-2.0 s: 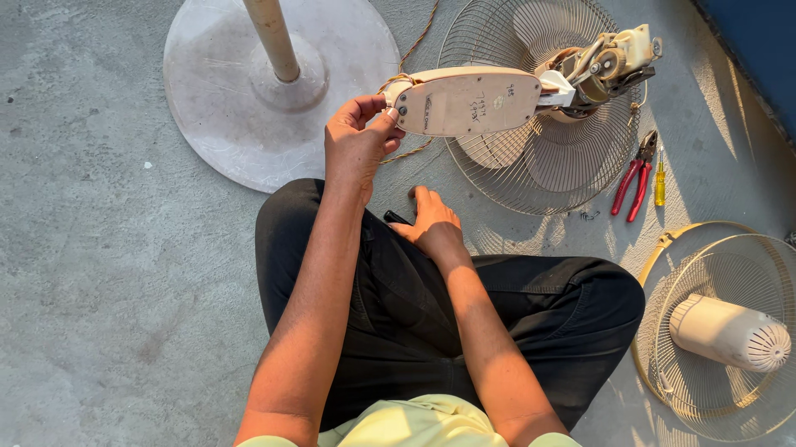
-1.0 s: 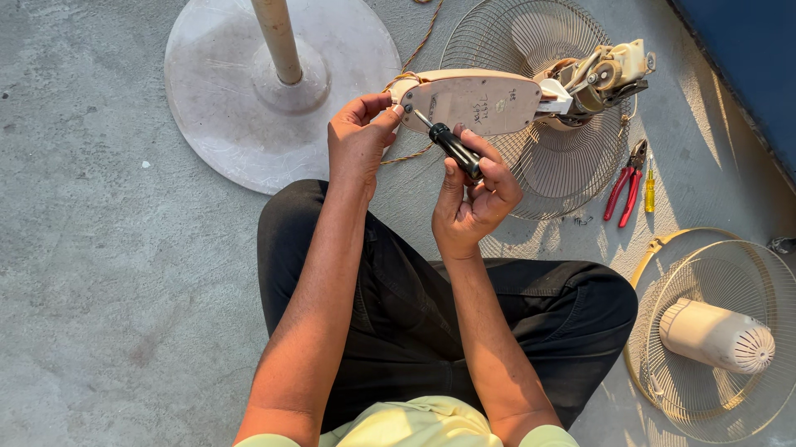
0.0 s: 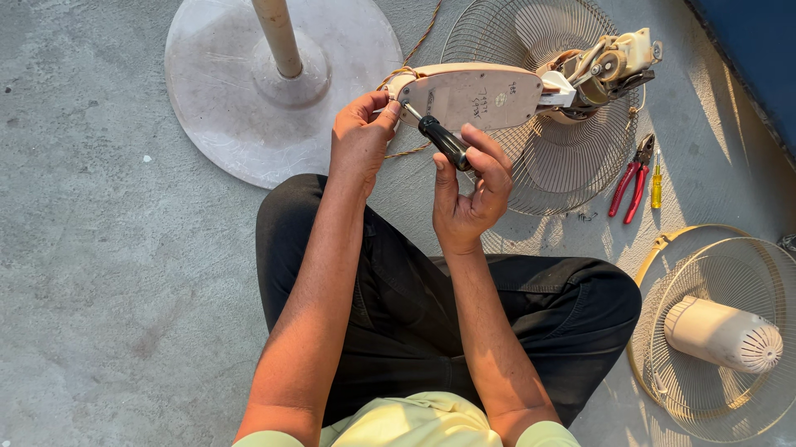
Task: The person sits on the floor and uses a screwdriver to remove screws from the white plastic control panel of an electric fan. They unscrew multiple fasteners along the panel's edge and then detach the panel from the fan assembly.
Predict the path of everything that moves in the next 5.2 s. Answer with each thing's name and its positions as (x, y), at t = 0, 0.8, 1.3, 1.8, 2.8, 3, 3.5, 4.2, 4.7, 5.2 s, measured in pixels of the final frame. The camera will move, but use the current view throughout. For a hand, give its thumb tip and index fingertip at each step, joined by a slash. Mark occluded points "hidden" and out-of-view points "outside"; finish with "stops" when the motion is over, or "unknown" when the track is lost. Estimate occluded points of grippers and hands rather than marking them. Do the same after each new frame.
black-handled screwdriver: (439, 137) (441, 122) (445, 121) (444, 122) (449, 121) (457, 122) (448, 125) (450, 125) stops
fan motor assembly with white control panel: (511, 93) (517, 97) (522, 96) (523, 97) stops
right hand: (438, 160)/(469, 157) (452, 125)/(470, 113) (438, 129)/(475, 103) (457, 118)/(472, 103) (460, 124)/(476, 110) (457, 129)/(480, 112) (444, 125)/(469, 111) (452, 126)/(477, 108) stops

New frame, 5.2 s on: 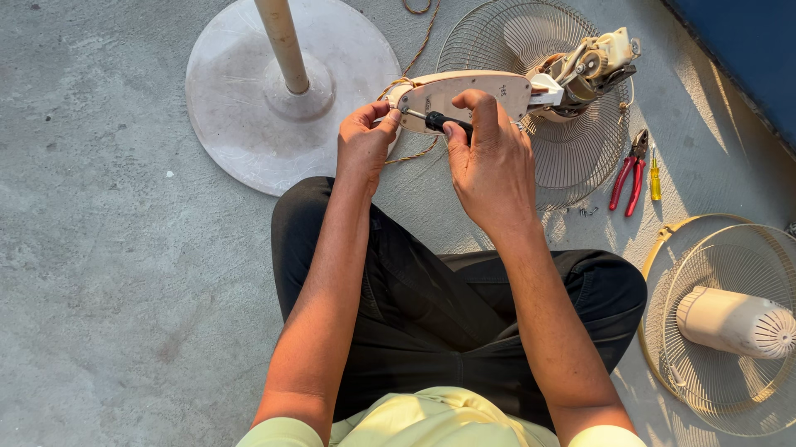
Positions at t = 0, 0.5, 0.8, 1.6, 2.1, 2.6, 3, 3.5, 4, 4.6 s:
black-handled screwdriver: (439, 122) (450, 123) (447, 132) (442, 118) (442, 125) (446, 125) (470, 150) (455, 213) (472, 234) (472, 234)
left hand: (397, 111)/(397, 106) (401, 110)/(401, 104) (400, 111)/(400, 106) (400, 111)/(402, 110) (398, 110)/(401, 111) (401, 111)/(402, 110) (396, 109)/(398, 108) (405, 119)/(405, 116) stops
right hand: (440, 116)/(464, 101) (436, 135)/(465, 98) (458, 111)/(467, 110) (450, 111)/(471, 90) (445, 121)/(467, 103) (449, 122)/(466, 92) (480, 166)/(488, 148) (453, 202)/(462, 189) (411, 128)/(428, 118) (421, 131)/(422, 116)

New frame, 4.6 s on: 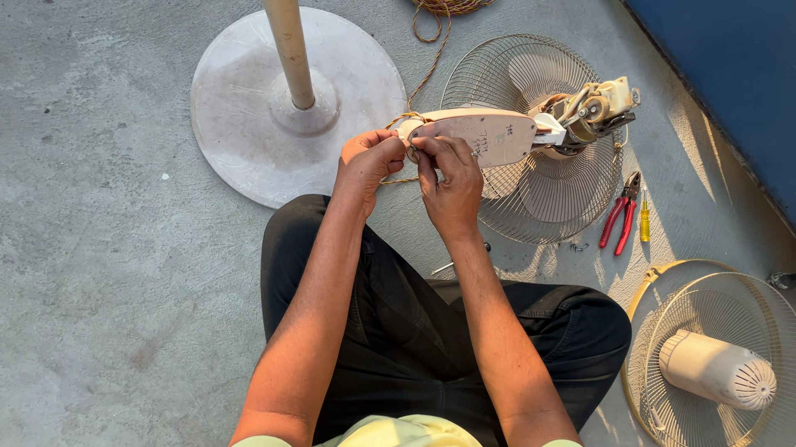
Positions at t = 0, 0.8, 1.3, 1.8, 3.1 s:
right hand: (418, 155)/(420, 141) (417, 157)/(422, 141) (415, 158)/(425, 148) (413, 160)/(440, 166) (413, 172)/(428, 153)

